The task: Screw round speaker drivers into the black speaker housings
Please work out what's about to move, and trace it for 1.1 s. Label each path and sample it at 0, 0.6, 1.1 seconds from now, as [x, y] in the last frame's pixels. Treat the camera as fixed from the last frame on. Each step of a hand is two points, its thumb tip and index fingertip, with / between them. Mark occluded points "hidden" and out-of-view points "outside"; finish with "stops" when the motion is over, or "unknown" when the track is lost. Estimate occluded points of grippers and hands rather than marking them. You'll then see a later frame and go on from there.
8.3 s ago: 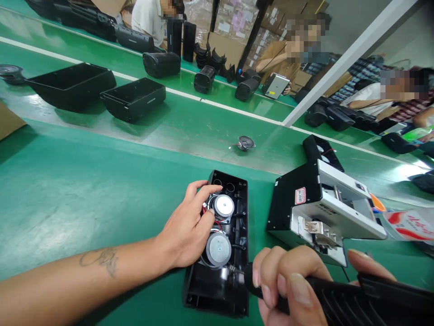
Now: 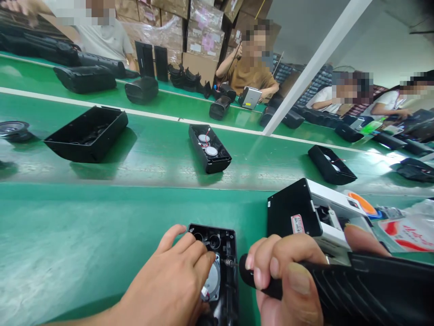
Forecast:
black electric screwdriver: [346, 288] [348, 273] [333, 232]
right hand: [287, 250]/[349, 225] [269, 239]/[307, 215] [238, 237]/[245, 230]

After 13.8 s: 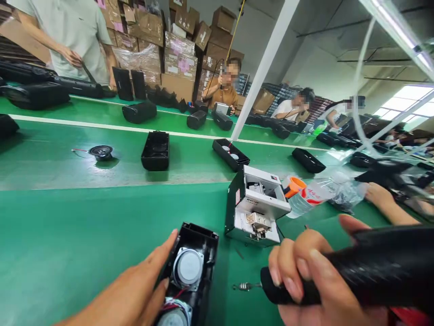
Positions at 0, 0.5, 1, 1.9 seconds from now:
black electric screwdriver: [356, 267] [284, 208] [275, 212] [332, 232]
round silver speaker driver: [172, 317] [180, 303] [179, 305] hidden
left hand: [164, 276]/[182, 231] [156, 280]/[192, 254] [156, 282]/[188, 254] unknown
right hand: [307, 243]/[342, 217] [234, 210]/[252, 192] [223, 221]/[238, 202] [266, 215]/[280, 208]

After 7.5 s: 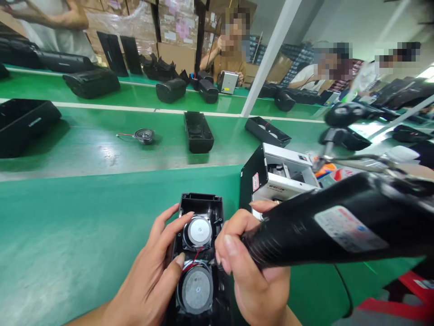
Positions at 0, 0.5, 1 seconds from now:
black electric screwdriver: [319, 226] [266, 224] outside
black speaker housing: [198, 263] [194, 250] [199, 255]
round silver speaker driver: [196, 289] [194, 280] [197, 285]
left hand: [180, 245]/[194, 217] [175, 245]/[183, 216] [173, 246]/[184, 216]
right hand: [228, 237]/[248, 208] [214, 246]/[227, 235] [369, 202]/outside

